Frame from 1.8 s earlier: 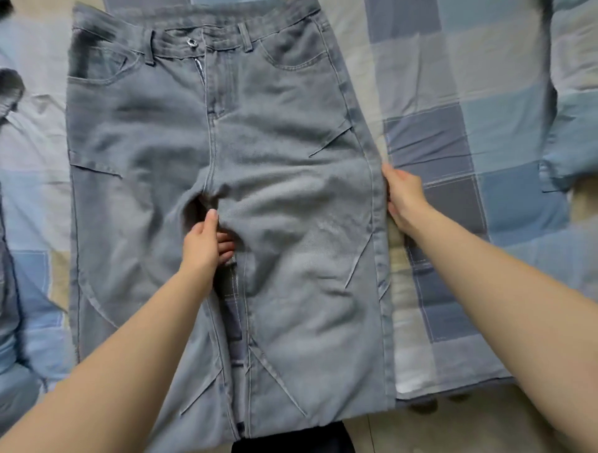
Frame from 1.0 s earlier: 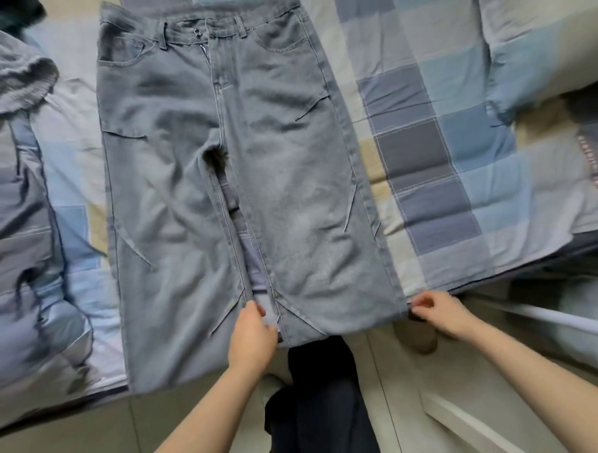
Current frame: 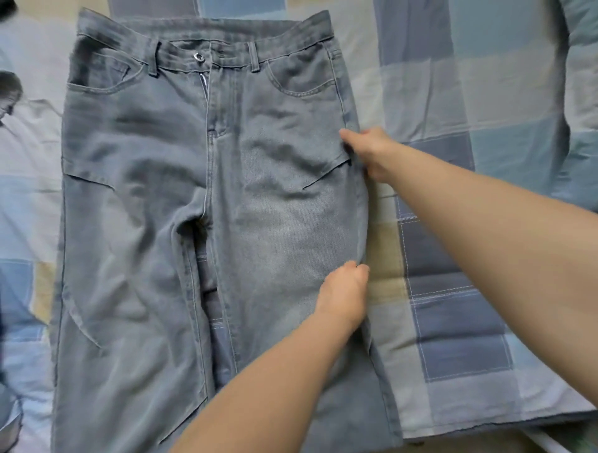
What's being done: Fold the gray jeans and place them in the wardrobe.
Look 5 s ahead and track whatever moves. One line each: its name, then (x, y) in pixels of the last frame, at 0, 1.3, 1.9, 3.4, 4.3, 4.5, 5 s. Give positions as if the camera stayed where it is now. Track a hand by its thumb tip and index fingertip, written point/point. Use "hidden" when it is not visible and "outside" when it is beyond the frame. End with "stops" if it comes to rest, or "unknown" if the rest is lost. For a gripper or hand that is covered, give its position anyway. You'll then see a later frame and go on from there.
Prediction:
gray jeans: (224, 215) (113, 235) (149, 214) (149, 174) (134, 220) (94, 248) (126, 255)
left hand: (348, 282)/(357, 281) (59, 301)/(52, 312) (82, 140)/(87, 147) (81, 170)/(69, 165) (121, 288)/(120, 290) (105, 325)/(129, 331) (69, 403)/(72, 396)
right hand: (334, 130)/(343, 140) (48, 102)/(58, 99) (182, 76)/(198, 102) (204, 132)/(232, 134) (190, 380)/(211, 366) outside/(108, 441) (196, 343)/(208, 344)

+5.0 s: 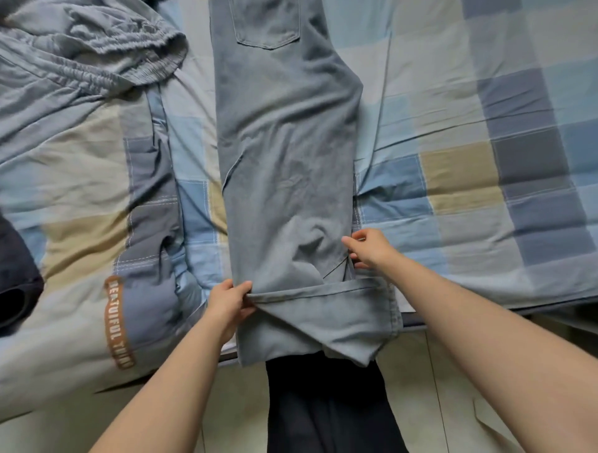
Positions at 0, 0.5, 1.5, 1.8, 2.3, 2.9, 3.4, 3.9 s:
gray jeans: (290, 168) (288, 175) (295, 202) (291, 205) (292, 214) (294, 233) (291, 245) (295, 243)
left hand: (253, 285)/(252, 281) (264, 323)/(270, 309) (247, 333)/(253, 328) (243, 333)/(248, 338) (241, 342)/(250, 335) (260, 393)/(263, 393) (254, 426)/(260, 414) outside/(242, 443)
right hand: (342, 240)/(348, 243) (328, 287)/(333, 283) (367, 285)/(368, 286) (352, 296)/(355, 305) (359, 325)/(367, 346) (361, 385)/(357, 380) (365, 424)/(362, 399) (376, 443)/(378, 432)

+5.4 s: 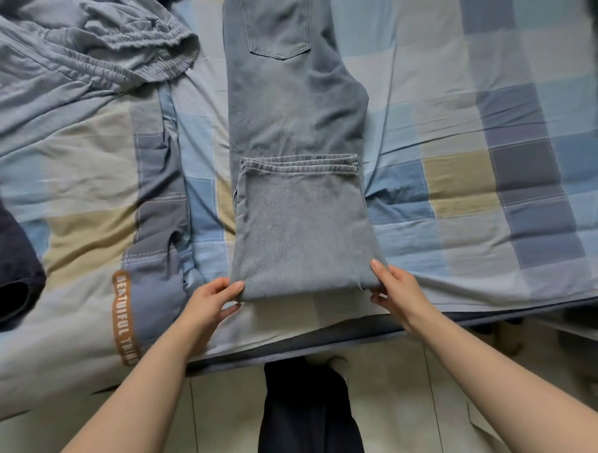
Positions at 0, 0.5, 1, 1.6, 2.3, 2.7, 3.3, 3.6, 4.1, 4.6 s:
gray jeans: (299, 149) (308, 202) (307, 210) (304, 183) (304, 173) (303, 181) (309, 182) (303, 181) (299, 181) (298, 184)
left hand: (243, 285)/(244, 291) (258, 374)/(257, 372) (263, 263)/(259, 266) (256, 239)/(236, 218) (269, 228)/(240, 209) (271, 308)/(250, 304) (286, 246)/(276, 225) (371, 199)/(365, 173) (357, 181)/(350, 186) (259, 239)/(281, 235)
right hand: (370, 263)/(364, 274) (386, 351)/(387, 343) (349, 242)/(363, 243) (351, 215)/(353, 209) (351, 206)/(359, 212) (361, 286)/(368, 281) (382, 216)/(388, 229) (370, 141)/(370, 153) (365, 173)/(344, 167) (366, 208)/(343, 182)

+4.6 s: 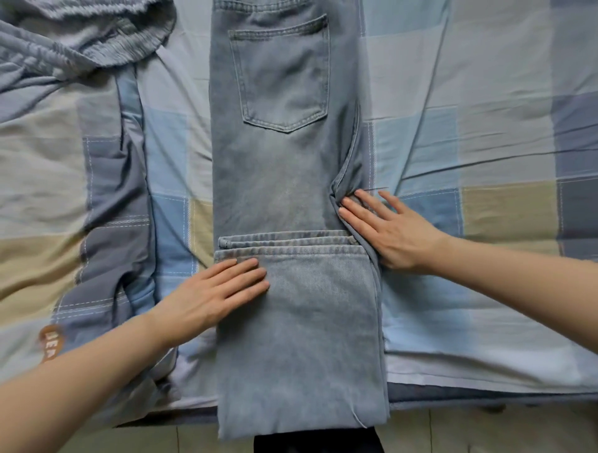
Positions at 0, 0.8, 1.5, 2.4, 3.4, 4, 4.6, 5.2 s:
gray jeans: (290, 215) (284, 206) (286, 134) (285, 162) (280, 343) (288, 222) (283, 183) (285, 201)
left hand: (231, 289)/(263, 279) (230, 234)/(249, 222) (222, 151)/(244, 186) (230, 259)/(233, 248) (136, 321)/(151, 360) (221, 232)/(219, 238) (219, 207)/(216, 228) (229, 235)/(225, 247)
right hand: (376, 249)/(350, 210) (365, 228)/(344, 212) (365, 182)/(360, 184) (364, 233)/(357, 247) (420, 302)/(422, 332) (371, 187)/(355, 203) (361, 161)/(344, 169) (345, 205)/(355, 212)

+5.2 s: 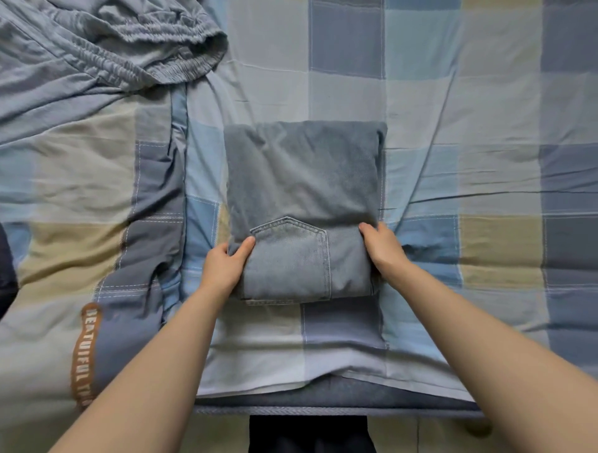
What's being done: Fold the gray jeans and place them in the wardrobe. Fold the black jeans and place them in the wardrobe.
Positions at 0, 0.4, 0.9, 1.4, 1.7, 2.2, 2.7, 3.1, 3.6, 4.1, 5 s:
gray jeans: (306, 212) (303, 228) outside hidden hidden hidden hidden hidden outside hidden hidden
left hand: (253, 238)/(247, 249) (252, 264)/(236, 243) (276, 429)/(283, 395) unknown
right hand: (359, 220)/(365, 228) (360, 230)/(366, 225) outside unknown

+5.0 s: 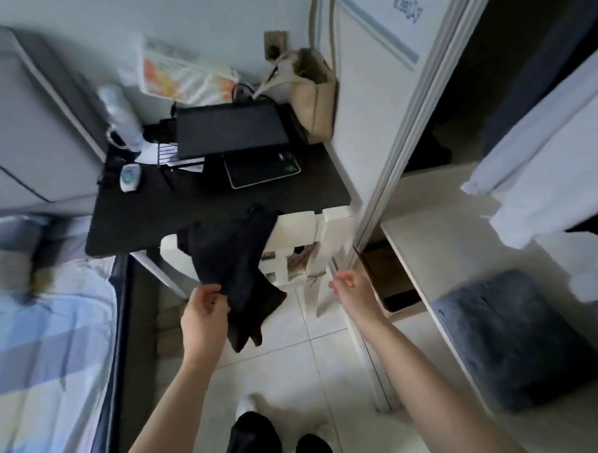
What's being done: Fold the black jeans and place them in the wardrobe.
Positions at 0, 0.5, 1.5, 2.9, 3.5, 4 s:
black jeans: (234, 266) (223, 263) (229, 212) (104, 417) outside outside
left hand: (218, 299)/(219, 287) (191, 230)/(185, 226) (201, 195)/(200, 217) outside outside unknown
right hand: (334, 278)/(333, 274) (262, 206)/(289, 207) (227, 132)/(214, 138) (188, 312)/(162, 319) outside outside

